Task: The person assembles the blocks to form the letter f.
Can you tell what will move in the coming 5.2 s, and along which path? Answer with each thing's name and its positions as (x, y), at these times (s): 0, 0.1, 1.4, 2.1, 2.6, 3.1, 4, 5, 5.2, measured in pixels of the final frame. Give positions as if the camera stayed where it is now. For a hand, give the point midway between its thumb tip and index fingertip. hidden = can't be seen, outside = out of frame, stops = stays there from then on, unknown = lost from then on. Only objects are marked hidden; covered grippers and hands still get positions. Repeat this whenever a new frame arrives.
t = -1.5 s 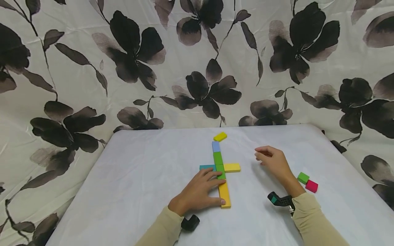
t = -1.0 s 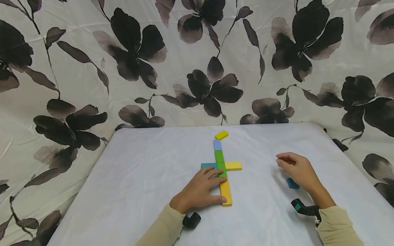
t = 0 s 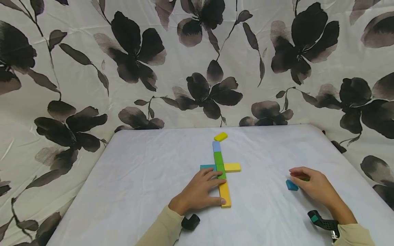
small blue square block: (292, 185) (292, 185) (289, 183) (286, 182) (284, 181) (280, 179) (272, 171) (250, 153) (248, 149)
right hand: (281, 173) (281, 174) (277, 180) (272, 180) (270, 177) (267, 175) (263, 169) (242, 152) (240, 148)

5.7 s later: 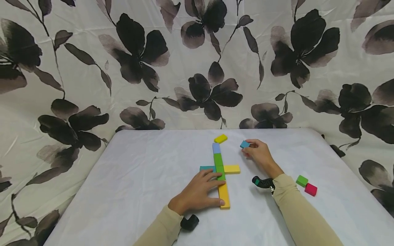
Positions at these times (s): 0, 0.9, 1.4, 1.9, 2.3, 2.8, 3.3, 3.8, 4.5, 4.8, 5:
small blue square block: (245, 145) (239, 139) (238, 139) (236, 139) (235, 138) (232, 136) stops
right hand: (238, 144) (234, 139) (233, 138) (231, 138) (230, 138) (228, 135) stops

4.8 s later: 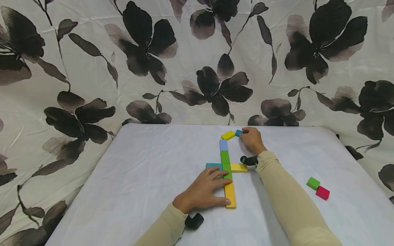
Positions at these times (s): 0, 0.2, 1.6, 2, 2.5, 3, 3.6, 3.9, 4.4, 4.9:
right hand: (236, 131) (237, 131) (259, 148) (278, 156) (298, 163) (303, 167) (305, 172) (303, 175) (301, 179) (302, 174)

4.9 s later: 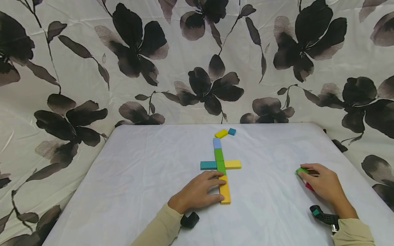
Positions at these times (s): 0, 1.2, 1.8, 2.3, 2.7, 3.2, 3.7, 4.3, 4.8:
small green square block: (302, 172) (296, 167) (291, 168) (285, 167) (284, 167) (279, 166) (273, 164) (260, 151) (250, 142)
right hand: (292, 168) (287, 163) (283, 164) (276, 163) (276, 163) (271, 163) (264, 160) (252, 149) (243, 140)

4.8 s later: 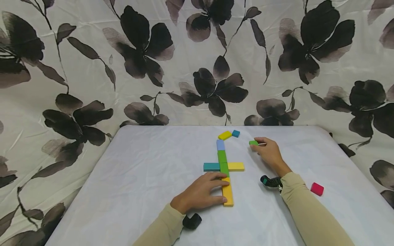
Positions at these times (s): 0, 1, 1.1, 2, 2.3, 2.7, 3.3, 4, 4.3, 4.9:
small green square block: (254, 143) (244, 137) stops
right hand: (246, 141) (238, 136) (238, 135) (237, 134) (237, 134) (243, 135) (258, 146) (269, 156) (280, 159) (295, 166)

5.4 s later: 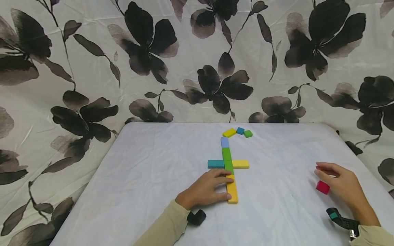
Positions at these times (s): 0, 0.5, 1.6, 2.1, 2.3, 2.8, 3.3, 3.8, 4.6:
small red square block: (323, 187) (323, 187) (323, 187) (321, 183) (319, 181) (311, 177) (299, 172) (292, 168) (280, 158)
right hand: (307, 166) (308, 171) (308, 180) (304, 179) (303, 177) (298, 172) (290, 166) (284, 162) (272, 154)

